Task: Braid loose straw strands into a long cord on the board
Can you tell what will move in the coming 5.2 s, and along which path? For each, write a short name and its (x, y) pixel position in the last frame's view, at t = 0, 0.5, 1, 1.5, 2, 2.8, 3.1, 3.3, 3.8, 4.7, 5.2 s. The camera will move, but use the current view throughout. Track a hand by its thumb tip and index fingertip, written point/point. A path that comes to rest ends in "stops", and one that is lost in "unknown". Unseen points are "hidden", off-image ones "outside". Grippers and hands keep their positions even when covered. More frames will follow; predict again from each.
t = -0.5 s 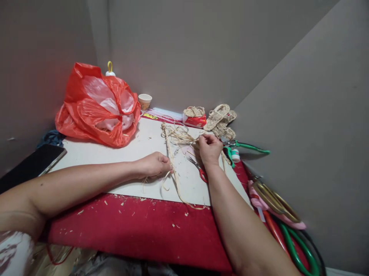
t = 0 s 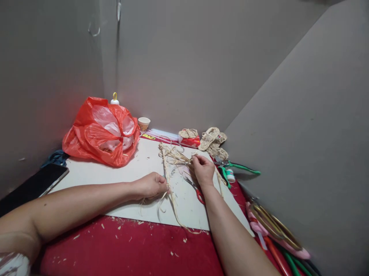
bundle of loose straw: (179, 158) (184, 162) (176, 161) (192, 164) (191, 163) (192, 156) (197, 153) (183, 157) stops
long straw strand: hidden hidden hidden hidden hidden hidden hidden hidden (217, 183) (205, 174) (214, 187)
right hand: (194, 157)/(192, 158) (206, 157)/(207, 151) (189, 163)/(185, 158) (203, 151)/(196, 146) (201, 152)/(198, 155) (201, 144)/(201, 147) (211, 140)/(210, 141) (217, 139)/(215, 137) (212, 165)/(202, 160) (198, 158)/(201, 160) (197, 160)/(197, 164)

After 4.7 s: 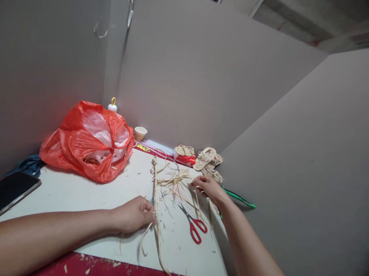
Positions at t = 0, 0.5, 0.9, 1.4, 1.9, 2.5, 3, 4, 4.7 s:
long straw strand: (197, 201) (208, 228) (178, 238) (166, 256) (157, 253) (153, 252) (146, 252) (147, 246) (143, 249)
left hand: (156, 219)/(153, 226) (160, 218)/(154, 225) (161, 217)/(155, 225) (162, 218)/(155, 224) (160, 218)/(154, 225) (159, 217)/(152, 224) (157, 223)/(154, 226) (159, 218)/(154, 227) (149, 219)/(149, 227)
right hand: (192, 182)/(195, 184) (192, 191)/(191, 194) (177, 205)/(172, 204) (166, 218)/(168, 228) (158, 214)/(158, 225) (158, 216)/(160, 225) (156, 212)/(159, 225) (154, 219)/(155, 229) (153, 212)/(157, 228)

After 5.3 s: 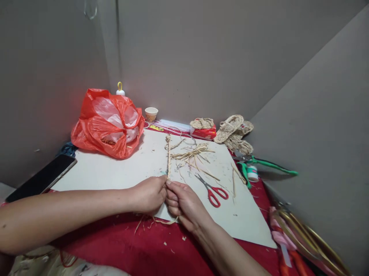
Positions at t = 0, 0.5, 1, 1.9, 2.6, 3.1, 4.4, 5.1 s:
left hand: (166, 190)/(169, 191) (163, 188)/(160, 197) (171, 183)/(170, 192) (170, 184)/(167, 192) (170, 185)/(167, 196) (171, 184)/(170, 191) (172, 196)/(173, 197) (172, 184)/(168, 193)
right hand: (166, 181)/(174, 192) (167, 183)/(169, 190) (169, 181)/(174, 191) (169, 186)/(170, 197) (165, 191)/(166, 203) (177, 177)/(177, 191) (165, 182)/(168, 197) (169, 182)/(168, 193)

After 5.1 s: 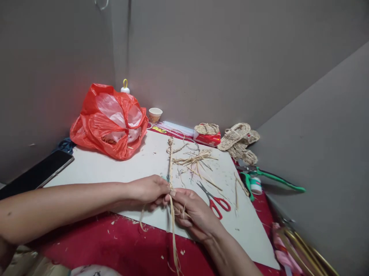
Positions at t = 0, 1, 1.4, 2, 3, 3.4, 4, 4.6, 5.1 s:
braided straw cord: (171, 170) (171, 169) (170, 170) (170, 171) (170, 171) (173, 174) (170, 175) (170, 174) (172, 180)
left hand: (174, 192)/(169, 202) (175, 191)/(167, 199) (173, 193)/(166, 204) (174, 194)/(165, 201) (165, 204)/(165, 211) (165, 209)/(168, 214) (155, 193)/(147, 203) (167, 153)/(167, 157) (211, 150)/(208, 148)
right hand: (171, 189)/(170, 201) (173, 194)/(173, 206) (168, 193)/(166, 206) (169, 203)/(175, 221) (166, 193)/(171, 208) (166, 195)/(176, 213) (166, 198)/(165, 206) (165, 197)/(164, 206) (170, 202)/(166, 207)

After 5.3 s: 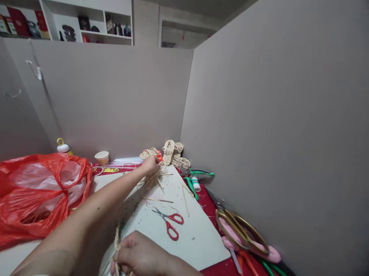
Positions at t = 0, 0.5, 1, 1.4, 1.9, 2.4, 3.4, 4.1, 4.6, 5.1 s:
braided straw cord: (118, 230) (119, 228) (119, 227) (120, 223) (118, 228) (114, 225) stops
bundle of loose straw: (155, 173) (164, 172) (163, 172) (164, 181) stops
thin straw strand: hidden hidden (161, 189) (152, 188) (121, 202) (108, 232) outside outside outside outside
left hand: (159, 168)/(159, 168) (164, 185)/(159, 186) (159, 191)/(160, 191) (154, 190)/(155, 189) (127, 189)/(127, 192) unknown
right hand: (118, 262)/outside (119, 262)/(112, 275) (118, 263)/(111, 275) (119, 263)/(112, 275) (117, 261)/(114, 272) (110, 259)/(114, 275) (110, 255)/(116, 271) (110, 255)/(115, 274) (106, 258)/outside (111, 262)/outside

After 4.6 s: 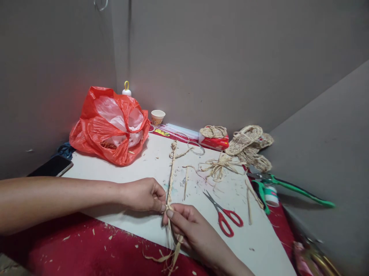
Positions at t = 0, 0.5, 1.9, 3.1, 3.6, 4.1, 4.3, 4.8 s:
thin straw strand: (124, 215) (122, 219) (129, 255) hidden hidden hidden hidden hidden
left hand: (172, 212)/(163, 216) (175, 213)/(165, 220) (182, 212)/(173, 222) (168, 210)/(169, 225) (168, 221)/(170, 227) (165, 213)/(161, 216) (168, 207)/(166, 218) (175, 216)/(170, 230)
right hand: (166, 207)/(165, 223) (166, 210)/(167, 226) (169, 228)/(166, 237) (169, 204)/(169, 223) (167, 207)/(170, 225) (170, 213)/(169, 222) (170, 214)/(168, 223) (170, 216)/(171, 229)

